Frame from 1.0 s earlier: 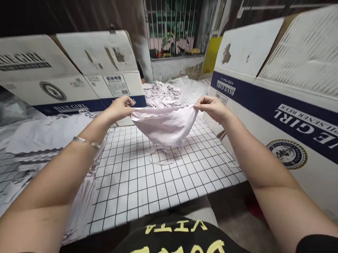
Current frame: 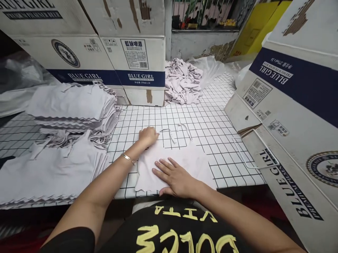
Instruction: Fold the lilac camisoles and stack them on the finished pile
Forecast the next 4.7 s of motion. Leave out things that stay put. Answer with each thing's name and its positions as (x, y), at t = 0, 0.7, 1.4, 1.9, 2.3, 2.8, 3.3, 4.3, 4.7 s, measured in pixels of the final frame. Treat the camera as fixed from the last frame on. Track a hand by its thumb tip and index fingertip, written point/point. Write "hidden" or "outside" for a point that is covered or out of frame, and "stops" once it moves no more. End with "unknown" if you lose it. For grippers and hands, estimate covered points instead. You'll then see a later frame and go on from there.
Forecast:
lilac camisole: (174, 167) (171, 166) (172, 171) (172, 170) (169, 171) (169, 172) (168, 172) (166, 173) (173, 167)
left hand: (162, 133)/(155, 132) (165, 108)/(159, 106) (162, 142)/(163, 149) (160, 159)/(157, 155) (160, 160)/(158, 161) (160, 161)/(156, 163) (155, 159)/(152, 162) (155, 163)/(147, 164) (155, 187)/(159, 165)
right hand: (159, 196)/(151, 169) (168, 160)/(161, 154) (173, 147)/(166, 148) (168, 145)/(169, 144) (161, 154)/(164, 154) (156, 158)/(159, 158) (161, 156)/(166, 157) (153, 152)/(156, 148) (190, 163)/(186, 150)

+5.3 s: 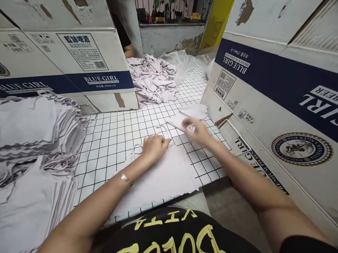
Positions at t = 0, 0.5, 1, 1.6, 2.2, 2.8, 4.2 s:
lilac camisole: (157, 177) (151, 180) (154, 183) (158, 181) (151, 181) (155, 182) (157, 178)
left hand: (170, 144)/(165, 149) (163, 125)/(161, 126) (172, 141)/(180, 134) (167, 148)/(165, 148) (166, 155)/(169, 159) (165, 166)/(163, 167) (132, 181)/(124, 179)
right hand: (186, 129)/(182, 122) (171, 171)/(167, 157) (176, 138)/(173, 143) (188, 150)/(183, 153) (163, 148)/(162, 146) (162, 160)/(166, 152) (182, 163)/(191, 159)

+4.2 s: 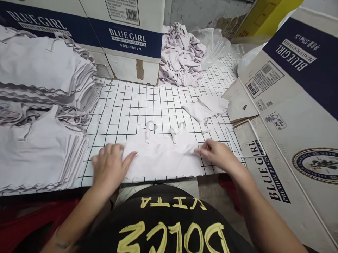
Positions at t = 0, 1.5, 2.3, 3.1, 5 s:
lilac camisole: (163, 156) hidden outside stops
lilac camisole: (206, 109) (210, 106) (192, 120) (158, 125) (187, 74)
left hand: (141, 152)/(132, 148) (121, 94)/(116, 93) (190, 111)/(187, 110) (157, 100)/(147, 100) (129, 150)/(123, 124)
right hand: (192, 149)/(201, 147) (183, 111)/(185, 110) (191, 114)/(185, 101) (177, 110)/(184, 103) outside

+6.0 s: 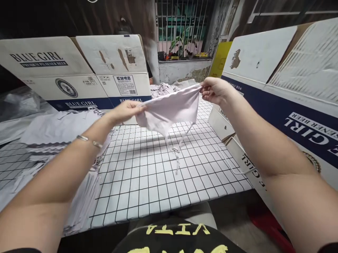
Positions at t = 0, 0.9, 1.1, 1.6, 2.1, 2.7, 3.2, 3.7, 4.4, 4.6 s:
lilac camisole: (169, 110) (170, 175) (163, 178) (167, 176) (168, 179) (163, 177) (163, 176) (162, 177) (166, 177) (167, 178)
left hand: (149, 110)/(147, 116) (134, 196)/(137, 202) (134, 181)/(140, 176) (145, 144)/(146, 144) (147, 174)/(146, 173) (154, 147)/(150, 148) (153, 142)/(150, 140) (147, 126)/(147, 116) (155, 155)/(155, 156) (157, 169)/(155, 167)

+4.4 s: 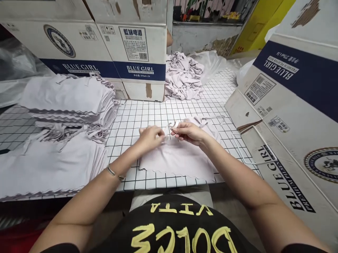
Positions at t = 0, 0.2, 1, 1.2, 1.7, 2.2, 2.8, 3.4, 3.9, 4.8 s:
lilac camisole: (177, 158) (177, 159) (171, 159) (171, 160) (162, 163) (150, 167) (159, 160) (165, 160) stops
left hand: (166, 135)/(166, 136) (166, 150)/(164, 147) (162, 147)/(159, 151) (161, 147)/(158, 151) (136, 161)/(131, 164) (181, 183)/(182, 162) (192, 162)/(187, 146) (179, 143)/(175, 142) (177, 142)/(177, 142) (192, 133)/(196, 136)
right hand: (173, 131)/(175, 131) (173, 134)/(174, 133) (157, 144)/(160, 144) (160, 145)/(162, 145) (181, 173)/(178, 164) (200, 137)/(200, 134) (197, 101)/(200, 98) (191, 138)/(193, 140) (179, 143)/(180, 136) (206, 132)/(206, 133)

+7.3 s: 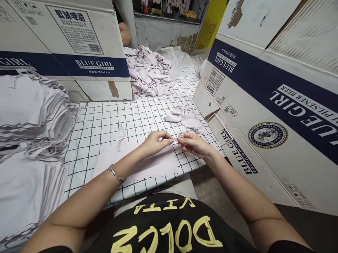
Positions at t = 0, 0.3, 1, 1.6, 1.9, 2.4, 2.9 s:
left hand: (174, 141)/(173, 142) (173, 138)/(173, 140) (169, 138)/(170, 141) (169, 137)/(168, 141) (168, 138)/(170, 141) (170, 137)/(170, 138) (172, 133)/(168, 135)
right hand: (178, 140)/(180, 140) (178, 135)/(178, 140) (174, 139)/(175, 139) (173, 136)/(176, 140) (174, 135)/(177, 139) (175, 136)/(175, 136) (174, 135)/(176, 133)

